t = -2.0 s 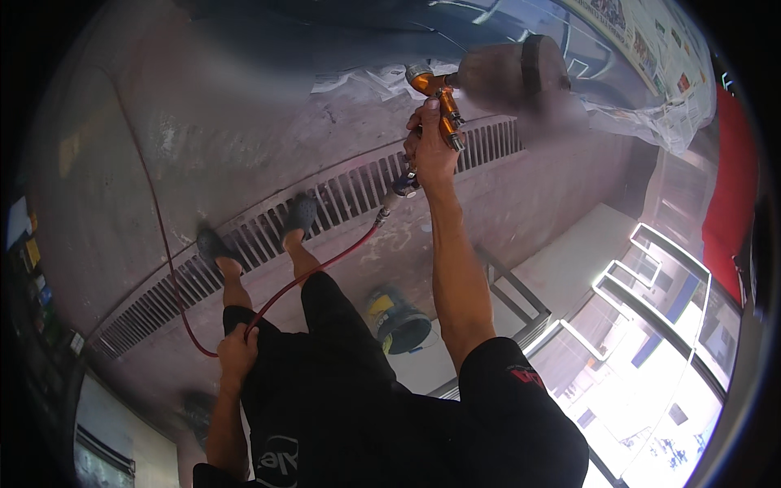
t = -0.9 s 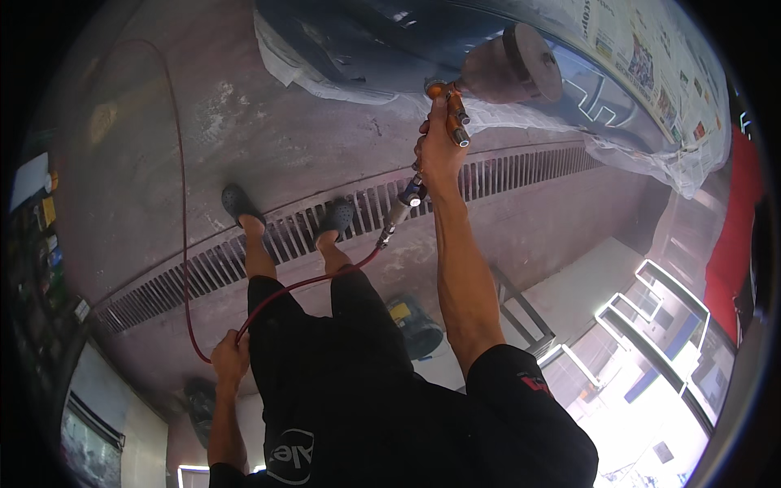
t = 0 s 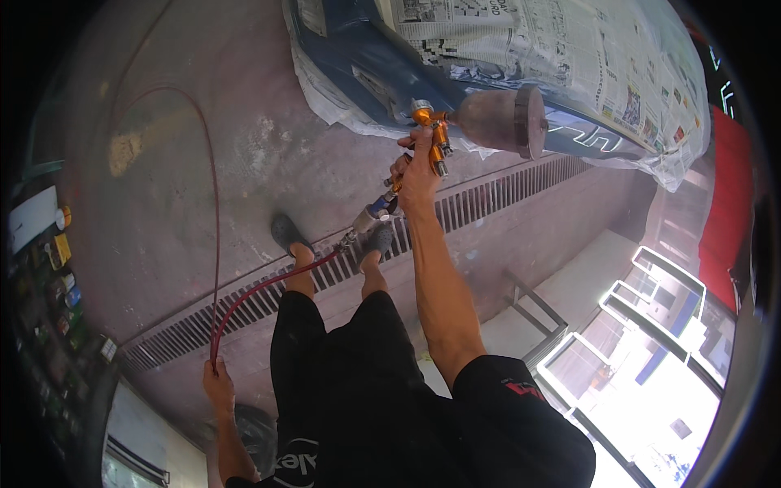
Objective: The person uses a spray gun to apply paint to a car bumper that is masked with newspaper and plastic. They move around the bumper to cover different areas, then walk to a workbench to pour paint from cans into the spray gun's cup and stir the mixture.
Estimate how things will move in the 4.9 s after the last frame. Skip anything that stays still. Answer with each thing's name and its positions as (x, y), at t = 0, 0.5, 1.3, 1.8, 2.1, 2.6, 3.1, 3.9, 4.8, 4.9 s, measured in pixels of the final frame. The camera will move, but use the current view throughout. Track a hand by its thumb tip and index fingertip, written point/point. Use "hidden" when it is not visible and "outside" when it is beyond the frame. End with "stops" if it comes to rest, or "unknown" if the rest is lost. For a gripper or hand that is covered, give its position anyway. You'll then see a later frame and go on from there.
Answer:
orange spray gun with paint cup: (459, 122) (430, 185) (53, 240) (38, 179) hidden hidden hidden hidden hidden hidden
red air hose: (256, 288) (205, 304) (101, 86) (58, 102) hidden hidden hidden hidden hidden hidden
round plastic paint cup lid: (532, 122) (510, 196) (45, 253) (32, 178) hidden hidden hidden hidden hidden hidden
left hand: (217, 358)/(219, 364) (210, 333)/(197, 321) (79, 233)/(79, 221) (43, 189)/(46, 194) unknown
right hand: (435, 130)/(416, 145) (375, 186)/(358, 187) (59, 226)/(73, 186) (81, 109)/(108, 82) unknown

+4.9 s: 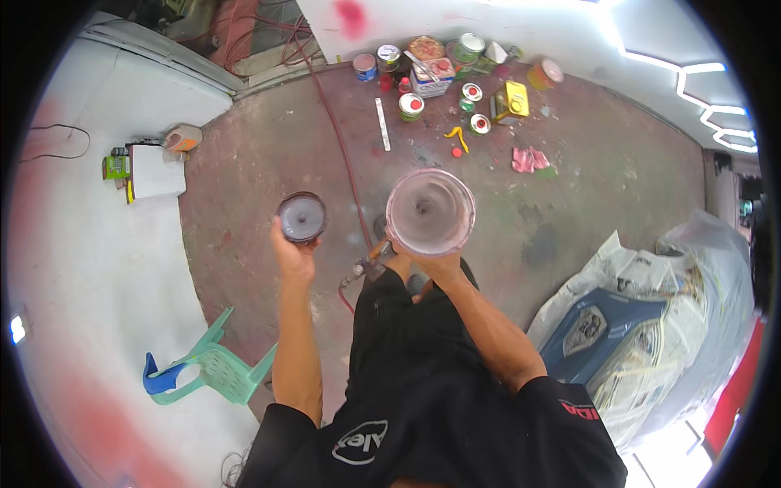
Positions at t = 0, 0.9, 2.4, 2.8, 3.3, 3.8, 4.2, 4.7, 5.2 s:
orange spray gun with paint cup: (421, 222) (392, 118) (352, 129) (354, 128) (356, 130) (367, 139) (396, 138) (411, 134) (416, 135)
round plastic paint cup lid: (301, 217) (358, 140) stops
green paint can: (411, 107) (411, 107) (411, 107) (411, 107) (411, 107) (414, 110) (427, 104) stops
round metal can lid: (411, 104) hidden (413, 104) (436, 106) (445, 126) (440, 125) hidden hidden hidden
left hand: (273, 222)/(293, 213) (355, 140)/(352, 146) (367, 143)/(369, 143) (370, 141)/(371, 142) (370, 144)/(371, 143) (378, 154)/(376, 151) (390, 158)/(383, 148) (401, 154)/(396, 144) (405, 157)/(400, 144)
right hand: (385, 246)/(438, 191) (382, 131)/(388, 105) (405, 111)/(416, 98) (449, 98)/(433, 96) (457, 117)/(448, 115) (410, 122)/(426, 105) (424, 121)/(438, 96) (438, 118)/(441, 82) (437, 112)/(431, 85)

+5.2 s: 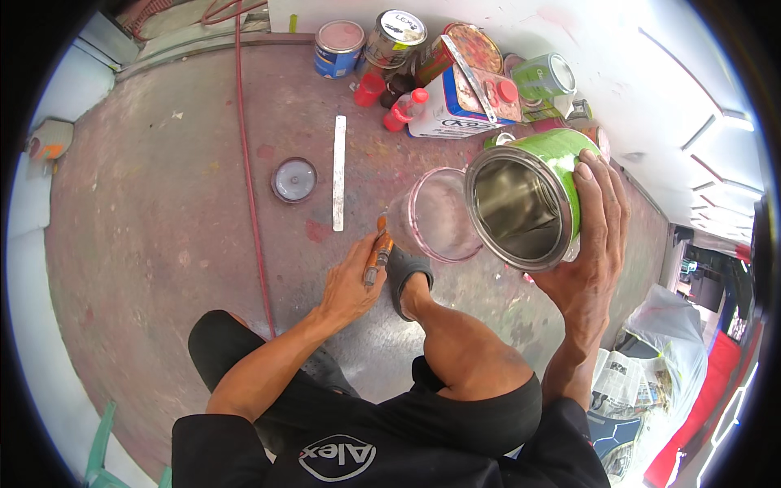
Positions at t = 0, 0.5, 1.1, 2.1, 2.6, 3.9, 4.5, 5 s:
orange spray gun with paint cup: (412, 222) (407, 227) (407, 230) (406, 227) (405, 228) (290, 216) stops
green paint can: (532, 199) (534, 206) (538, 206) (533, 203) (538, 211) (412, 153) stops
round metal can lid: hidden hidden hidden hidden hidden (440, 199) (418, 145) (418, 150)
left hand: (379, 267)/(374, 234) (377, 271)/(372, 233) (377, 273)/(374, 234) (378, 271)/(373, 234) (374, 272)/(372, 238) (313, 248)/(313, 234) (310, 249)/(310, 235) (309, 251)/(307, 258)
right hand: (524, 225)/(578, 163) (533, 222)/(577, 173) (532, 228)/(578, 178) (532, 226)/(564, 174) (504, 250)/(582, 171) (433, 213)/(453, 177) (403, 170)/(422, 158) (406, 175)/(414, 159)

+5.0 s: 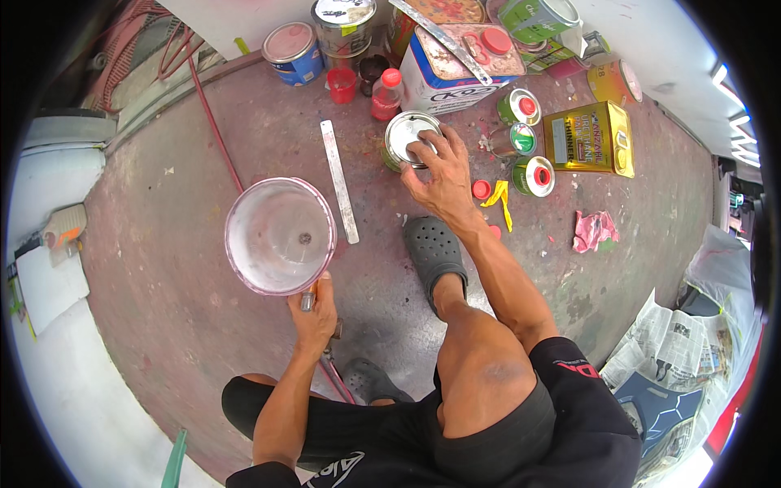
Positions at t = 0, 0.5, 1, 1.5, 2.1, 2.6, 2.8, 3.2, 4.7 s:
orange spray gun with paint cup: (293, 246) (288, 248) (288, 239) (335, 235) (394, 237) (426, 235) stops
small green can with red spout: (535, 176) (535, 176) (535, 176) (533, 175) (558, 183) (565, 188) (548, 194) (531, 196) (534, 197)
left hand: (323, 275)/(324, 281) (319, 275)/(315, 260) (322, 269)/(319, 255) (356, 270)/(356, 262) (382, 281)/(373, 257) (401, 285)/(387, 246) (399, 281)/(386, 247) stops
right hand: (408, 169)/(412, 149) (360, 144)/(352, 90) (405, 167)/(415, 131) (518, 180)/(547, 183) (531, 205)/(593, 173) (520, 230)/(634, 133) (511, 235)/(629, 135) (504, 235)/(602, 133) (508, 232)/(579, 157)

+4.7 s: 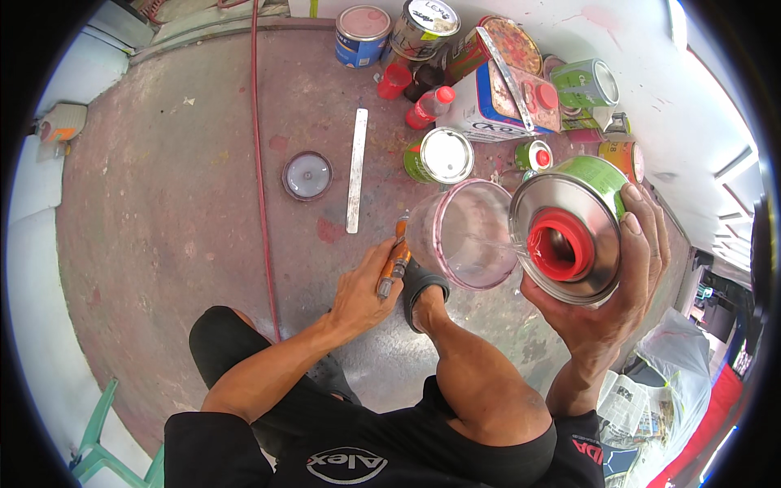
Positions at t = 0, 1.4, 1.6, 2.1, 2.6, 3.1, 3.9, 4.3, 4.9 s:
orange spray gun with paint cup: (430, 239) (431, 239) (410, 231) (333, 211) (288, 203) (259, 203) (276, 211) (286, 205) (350, 202)
small green can with red spout: (571, 229) (622, 236) (645, 230) (514, 172) stops
small red cap: (481, 260) (481, 260) (481, 260) (481, 260) (481, 260) (481, 260) (484, 168) (496, 168) (559, 211)
metal stirring ruler: (508, 78) (508, 78) (508, 78) (508, 78) (508, 78) (508, 78) (508, 78) (508, 78) (597, 91)
left hand: (396, 277)/(390, 240) (395, 279)/(394, 243) (382, 272)/(380, 251) (345, 250)/(341, 252) (316, 242)/(318, 236) (298, 238)/(297, 220) (308, 243)/(308, 224) (310, 247)/(309, 228) (333, 255)/(324, 232)
right hand: (533, 254)/(620, 209) (534, 253)/(627, 204) (511, 238)/(589, 212) (459, 177)/(500, 179) (480, 208)/(495, 201) (489, 242)/(495, 239) (480, 175)/(483, 159) (489, 158)/(503, 152) (639, 179)/(640, 176)

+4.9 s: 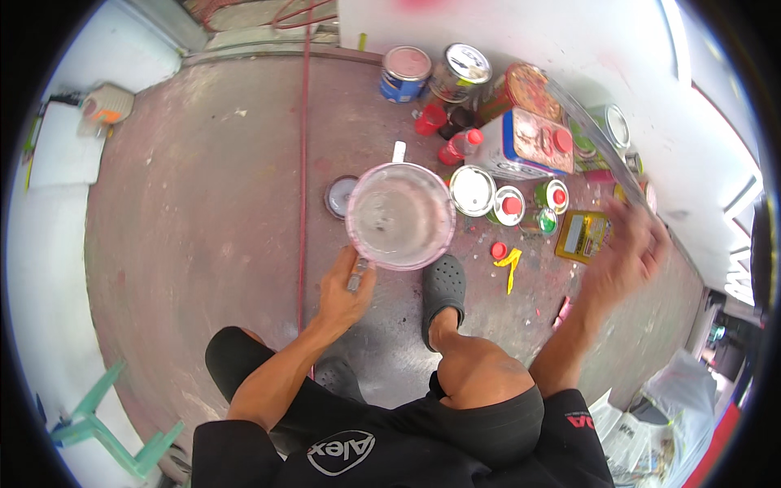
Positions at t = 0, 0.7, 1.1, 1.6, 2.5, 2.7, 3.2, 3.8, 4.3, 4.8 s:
orange spray gun with paint cup: (388, 224) (441, 254) (455, 246) (455, 244) (437, 244) (427, 246) (425, 244) (432, 243) (437, 246) (449, 240)
metal stirring ruler: (598, 140) (476, 283) (484, 278) (513, 245) (473, 270) (474, 289) (459, 303) (470, 286) (476, 251) (502, 251)
left hand: (368, 269)/(362, 248) (404, 300)/(398, 258) (416, 292)/(408, 251) (414, 290)/(408, 246) (398, 293)/(395, 254) (393, 293)/(390, 256) (389, 290)/(386, 256) (399, 292)/(393, 252) (405, 294)/(397, 252) (411, 290)/(403, 247)
right hand: (634, 214)/(636, 212) (529, 289)/(537, 270) (544, 272)/(544, 254) (577, 239)/(578, 221) (535, 264)/(545, 245) (536, 280)/(546, 260) (522, 286)/(533, 265) (534, 271)/(540, 251) (550, 249)/(548, 232) (580, 241)/(581, 222)

